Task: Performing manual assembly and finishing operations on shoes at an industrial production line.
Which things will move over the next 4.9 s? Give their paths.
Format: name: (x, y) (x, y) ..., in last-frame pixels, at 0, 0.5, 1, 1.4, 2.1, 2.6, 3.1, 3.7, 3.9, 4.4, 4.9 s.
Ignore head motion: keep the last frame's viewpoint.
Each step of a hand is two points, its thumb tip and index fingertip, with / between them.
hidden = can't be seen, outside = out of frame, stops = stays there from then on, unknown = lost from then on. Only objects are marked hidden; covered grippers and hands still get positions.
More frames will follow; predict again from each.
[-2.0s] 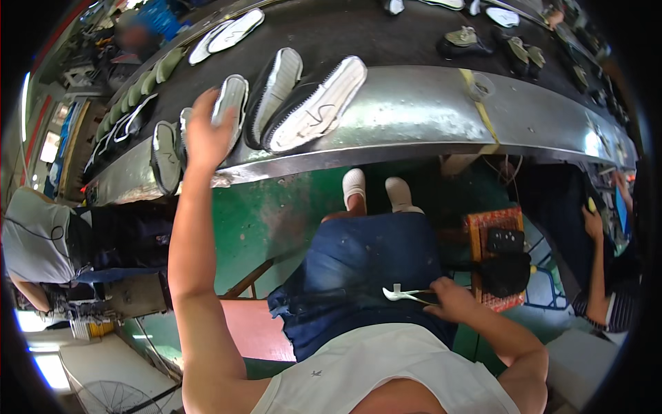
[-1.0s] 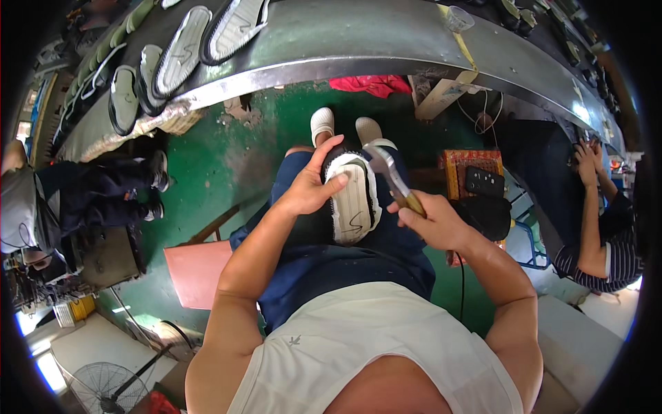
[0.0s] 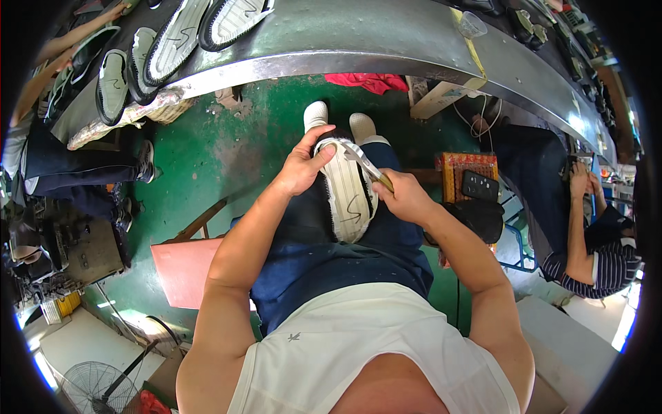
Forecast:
metal lasting pliers with yellowish handles: (369, 169) (380, 178) (383, 173) (397, 187) (390, 211) (390, 182) (408, 178) (386, 194) (395, 191) (430, 199) (396, 208)
black and olive shoe with white underside: (348, 190) (349, 189) (345, 184) (359, 190) (373, 191) (369, 184) (367, 183) (369, 190) (371, 190) (374, 183) (369, 196)
left hand: (334, 150)/(335, 129) (338, 144)/(338, 128) (328, 166)/(331, 143) (345, 185)/(337, 174) (357, 223)/(344, 182) (351, 187)/(345, 165) (356, 190)/(362, 166) (352, 214)/(342, 172) (358, 231)/(352, 178) (404, 154)/(394, 116) (350, 199)/(351, 195)
right hand: (374, 188)/(376, 184) (389, 201)/(392, 200) (367, 197)/(379, 188) (382, 211)/(384, 201) (406, 221)/(399, 198) (403, 202)/(403, 178) (415, 200)/(422, 201) (391, 208)/(398, 209) (400, 211)/(403, 217) (421, 215)/(416, 210) (405, 229)/(406, 221)

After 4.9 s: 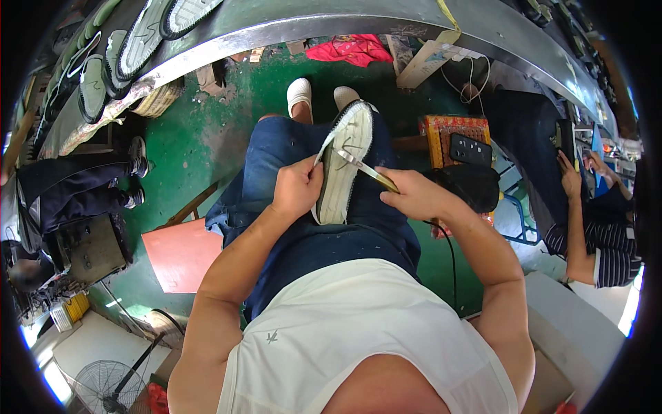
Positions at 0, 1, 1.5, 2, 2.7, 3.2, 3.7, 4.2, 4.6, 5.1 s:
metal lasting pliers with yellowish handles: (370, 172) (357, 156) (361, 167) (379, 129) (378, 184) (355, 188) (360, 201) (365, 224) (365, 185) (382, 179)
black and olive shoe with white underside: (343, 162) (339, 161) (339, 162) (344, 163) (340, 162) (341, 163) (340, 165) (342, 163) (342, 163) (316, 91)
left hand: (322, 166)/(324, 163) (334, 148)/(324, 127) (330, 153)/(336, 130) (337, 152)/(346, 137) (343, 152)/(340, 140) (343, 155)/(340, 144) (339, 160)/(334, 142) (338, 174)/(322, 146) (334, 205)/(311, 165) (282, 132)/(281, 91)
right hand: (382, 194)/(383, 185) (361, 180)/(363, 179) (370, 180)/(358, 183) (377, 136)/(377, 148) (390, 208)/(393, 202) (374, 211)/(374, 194) (369, 220)/(371, 209) (386, 231)/(387, 226) (372, 210)/(378, 209) (387, 186)/(379, 196)

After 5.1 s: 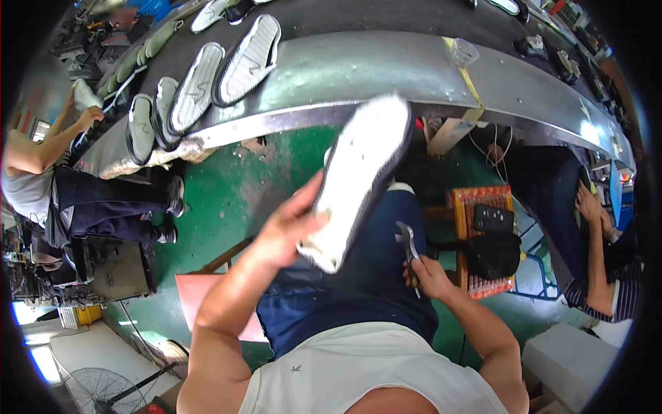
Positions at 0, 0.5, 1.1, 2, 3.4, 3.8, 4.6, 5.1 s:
metal lasting pliers with yellowish handles: (411, 252) (414, 237) (408, 236) (380, 221) (365, 82) (353, 64) (353, 64) (371, 97)
black and olive shoe with white underside: (358, 181) outside outside stops
black and olive shoe with white underside: (247, 60) (247, 60) (250, 69) (348, 236) (358, 210) (364, 199) (368, 198) (363, 226)
left hand: (328, 218)/(327, 175) (325, 25)/(335, 15) (265, 24)/(265, 23) (337, 203)/(337, 179) (344, 206)/(343, 175) (347, 191)/(346, 170) (348, 183)/(348, 167) (347, 229)/(348, 203)
right hand: (415, 259)/(407, 268) (422, 235)/(410, 247) (416, 241)/(406, 254) (376, 242)/(372, 244) (369, 89)/(378, 66) (347, 22)/(350, 3) (345, 29)/(351, 26) (377, 111)/(382, 91)

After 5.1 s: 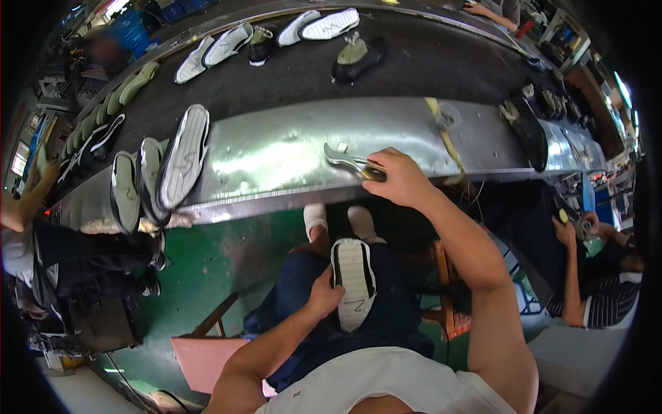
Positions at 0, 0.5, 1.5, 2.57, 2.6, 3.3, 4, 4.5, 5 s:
metal lasting pliers with yellowish handles: (358, 166) (400, 316) (382, 284) (413, 287) (416, 284) (389, 303) (378, 309) (378, 288) (389, 268)
black and olive shoe with white underside: (353, 284) (376, 296) (366, 292) (374, 289) (374, 290) (360, 297) (363, 294) (363, 297) (369, 300)
left hand: (339, 289)/(337, 263) (358, 327)/(352, 283) (351, 294)/(346, 274) (350, 322)/(346, 279) (348, 317)/(345, 277) (347, 307)/(346, 298) (356, 297)/(349, 276) (357, 298)/(348, 271) (362, 299)/(370, 280)
right hand: (367, 186)/(371, 162) (408, 336)/(405, 322) (392, 304)/(395, 294) (411, 301)/(406, 303) (417, 299)/(410, 302) (401, 328)/(395, 313) (382, 326)/(384, 320) (377, 310)/(379, 309) (392, 287)/(393, 296)

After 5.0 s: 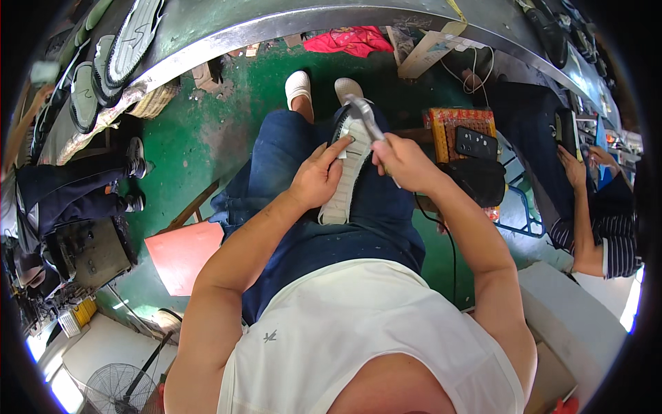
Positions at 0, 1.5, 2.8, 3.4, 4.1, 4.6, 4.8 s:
metal lasting pliers with yellowish handles: (373, 128) (363, 208) outside outside (358, 166) (350, 148) (350, 151)
black and olive shoe with white underside: (348, 164) (346, 161) outside outside stops
black and olive shoe with white underside: (132, 40) (132, 40) (132, 40) (140, 33) (316, 169) stops
left hand: (339, 163)/(349, 138) (343, 165)/(325, 138) outside (156, 2)/(150, 8) (302, 132)/(298, 104) (306, 134)/(307, 110) (306, 138)/(310, 110)
right hand: (375, 146)/(378, 162) (373, 221)/(380, 210) (404, 5)/outside (405, 6)/outside (361, 196)/(357, 189) (350, 171)/(355, 175) (352, 169)/(355, 157)

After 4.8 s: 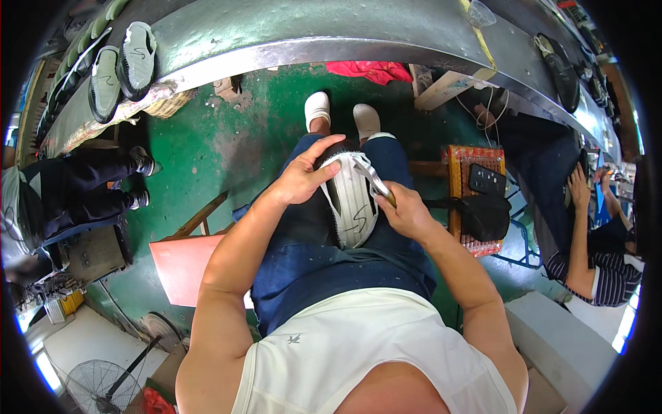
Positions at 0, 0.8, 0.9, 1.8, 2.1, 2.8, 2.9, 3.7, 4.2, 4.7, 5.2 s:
metal lasting pliers with yellowish handles: (376, 182) (405, 164) (404, 164) (387, 214) (376, 222) (393, 189) (399, 186) (398, 195) (425, 207) (396, 217) (386, 216)
black and olive shoe with white underside: (351, 198) (358, 192) (359, 194) (375, 191) (365, 187) (370, 187) (368, 186) (372, 191) (366, 194) (375, 199) (369, 194)
left hand: (339, 166)/(344, 138) (347, 179)/(339, 142) (345, 187)/(349, 147) (356, 232)/(343, 185) (338, 187)/(339, 180) (359, 196)/(360, 169) (357, 194)/(360, 167) (359, 234)/(350, 178) (396, 142)/(377, 133) (356, 214)/(359, 208) (358, 194)/(353, 172)
right hand: (377, 200)/(381, 188) (387, 192)/(399, 182) (380, 191)/(392, 185) (408, 228)/(406, 212) (385, 239)/(390, 232) (400, 202)/(408, 195) (405, 211)/(411, 209) (398, 217)/(404, 222) (418, 228)/(413, 217) (405, 235)/(409, 226) (388, 234)/(392, 225)

